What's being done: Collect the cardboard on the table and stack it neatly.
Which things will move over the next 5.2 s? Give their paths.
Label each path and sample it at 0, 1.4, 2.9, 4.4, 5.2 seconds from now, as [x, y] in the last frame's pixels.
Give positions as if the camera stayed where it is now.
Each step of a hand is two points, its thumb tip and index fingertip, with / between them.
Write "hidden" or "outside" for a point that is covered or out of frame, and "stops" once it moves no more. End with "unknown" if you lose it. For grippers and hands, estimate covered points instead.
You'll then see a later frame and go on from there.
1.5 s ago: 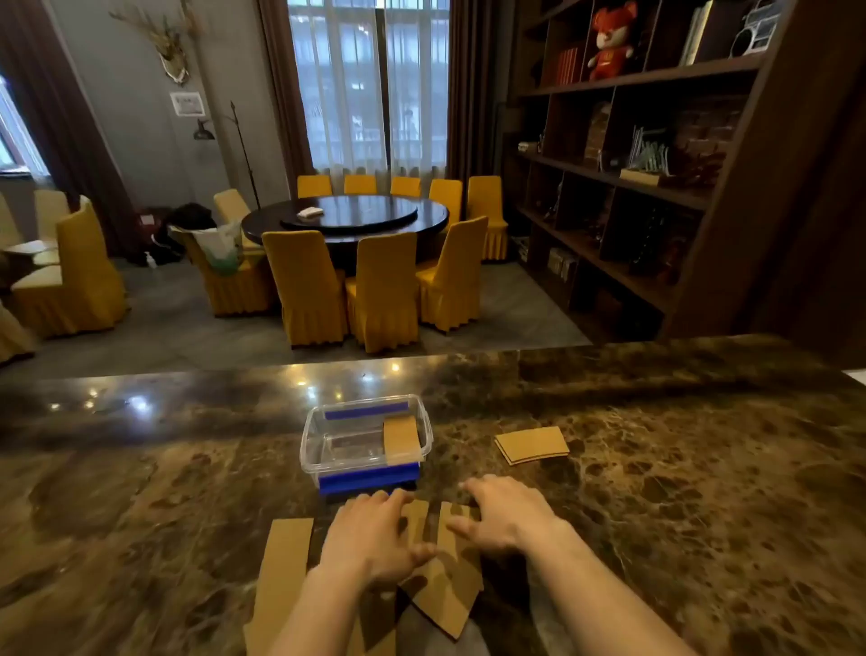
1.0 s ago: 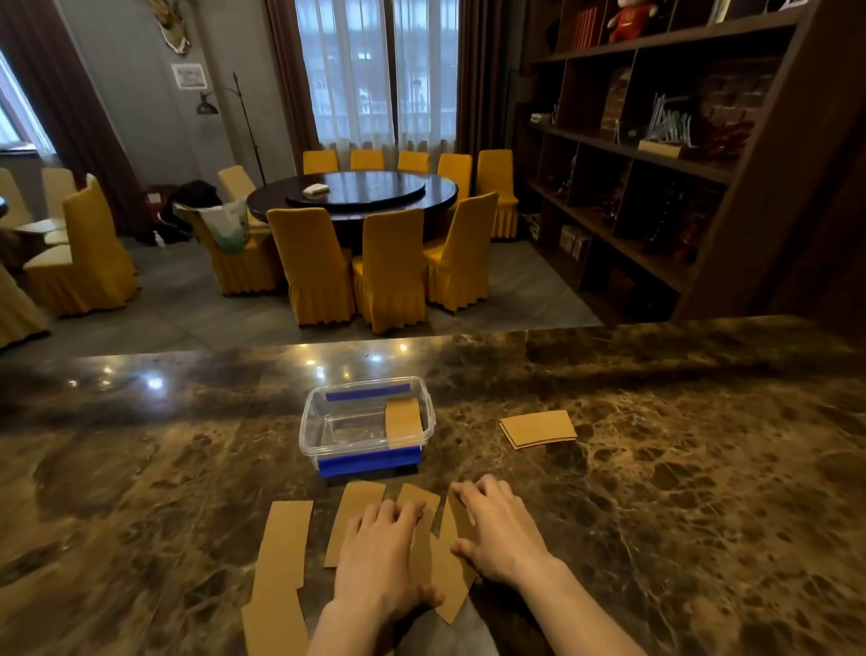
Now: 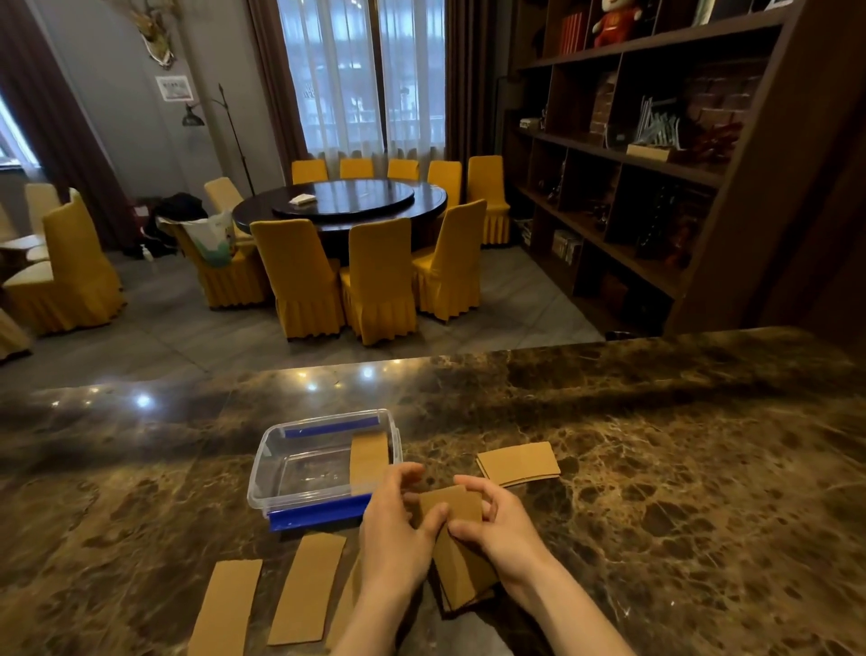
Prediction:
gathered stack of brown cardboard pieces: [457, 544] [432, 529] [401, 542] [373, 558] [398, 546]
brown cardboard piece: [307, 586] [307, 586] [305, 565] hidden hidden
brown cardboard piece: [226, 607] [226, 607] [217, 614] [263, 586] [330, 546]
left hand: [445, 504]/[426, 467] [416, 498]/[411, 493] [326, 532]/[292, 531] [278, 600]/[251, 556] [350, 562]/[340, 523]
right hand: [449, 527]/[453, 485] [456, 494]/[438, 481] [435, 542]/[416, 513] [415, 547]/[390, 527] [437, 545]/[419, 527]

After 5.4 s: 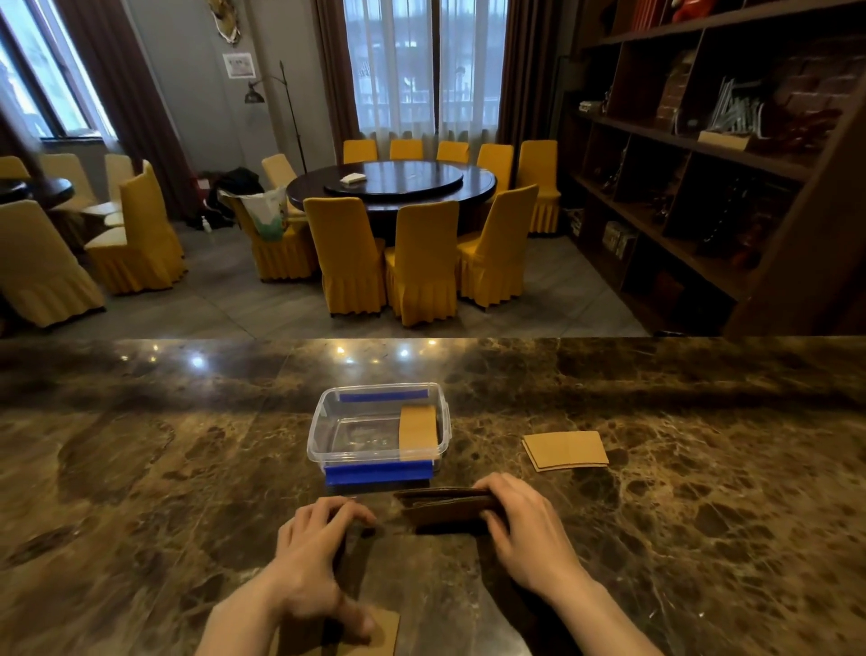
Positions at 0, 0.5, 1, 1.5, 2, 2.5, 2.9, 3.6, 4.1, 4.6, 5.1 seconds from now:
gathered stack of brown cardboard pieces: [448, 507] [442, 510] [439, 512] [429, 508] [416, 543] [418, 533] [400, 554] [386, 526] [470, 483] [570, 438] [569, 442]
small pile of brown cardboard sleeves: [566, 450] [566, 450] [566, 450] [566, 450] [566, 450] [566, 450] [566, 450] [566, 450] [566, 450] [566, 450] [577, 471]
brown cardboard piece: [372, 636] [379, 594] [359, 537] hidden hidden hidden hidden hidden hidden hidden hidden
brown cardboard piece: hidden hidden [307, 611] [303, 630] [298, 650] outside [327, 538] hidden hidden hidden hidden
left hand: [377, 623]/[381, 524] [394, 609]/[389, 519] [350, 502]/[369, 470] [421, 480]/[444, 463] [365, 526]/[346, 500] [330, 642]/[273, 563] [313, 527]/[324, 498] [371, 563]/[360, 491] [456, 505]/[449, 473] [564, 443]/[535, 428] [575, 458]/[534, 421]
right hand: [484, 513]/[469, 495] [479, 513]/[461, 496] [474, 512]/[460, 497] [455, 514]/[440, 464] [457, 546]/[448, 523] [449, 538]/[439, 518] [442, 544]/[426, 533] [429, 525]/[419, 494] [505, 492]/[498, 460] [587, 429]/[599, 423] [580, 431]/[592, 425]

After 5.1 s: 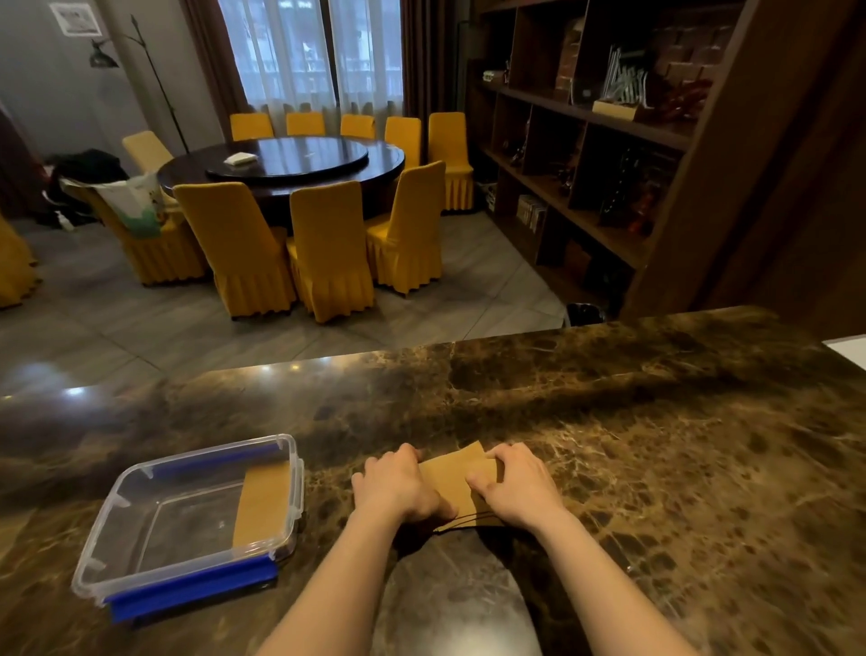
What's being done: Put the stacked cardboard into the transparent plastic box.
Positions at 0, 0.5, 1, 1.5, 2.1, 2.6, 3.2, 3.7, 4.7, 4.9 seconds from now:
gathered stack of brown cardboard pieces: [457, 482] [467, 490] [366, 556] [286, 610] [286, 612] [290, 616] [260, 602] [270, 631] [270, 645] [274, 641]
left hand: [462, 506]/[419, 457] [463, 526]/[433, 483] [381, 609]/[347, 563] outside/[299, 583] [234, 595]/[281, 590] [263, 574]/[281, 601] [258, 642]/[251, 585] outside/[265, 614] [214, 585]/[220, 579] [211, 592]/[220, 572]
right hand: [468, 468]/[484, 453] [471, 488]/[498, 445] [356, 575]/[363, 530] [251, 644]/[274, 592] [309, 574]/[293, 565] [307, 567]/[282, 603] [317, 526]/[291, 555] [311, 571]/[307, 610] [311, 558]/[303, 605] [311, 559]/[306, 593]

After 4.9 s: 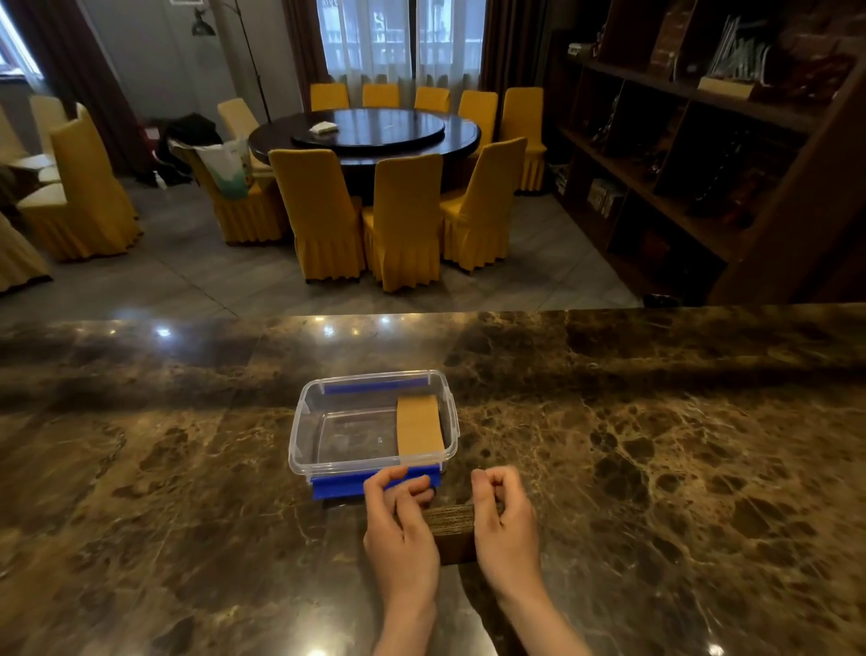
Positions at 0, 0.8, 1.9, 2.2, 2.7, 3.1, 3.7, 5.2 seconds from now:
gathered stack of brown cardboard pieces: [453, 532] [476, 525] [374, 389] [374, 399] [378, 411] [373, 420] [375, 424] [381, 424]
left hand: [396, 486]/[408, 469] [470, 476]/[473, 470] [374, 397]/[373, 380] [372, 398]/[368, 385] [365, 403]/[360, 399] [362, 417]/[355, 411] [371, 423]/[348, 412] [378, 417]/[378, 395]
right hand: [477, 473]/[475, 499] [519, 423]/[490, 459] [379, 385]/[377, 368] [375, 390]/[383, 371] [383, 404]/[391, 385] [380, 422]/[389, 400] [385, 426]/[392, 408] [382, 433]/[376, 409]

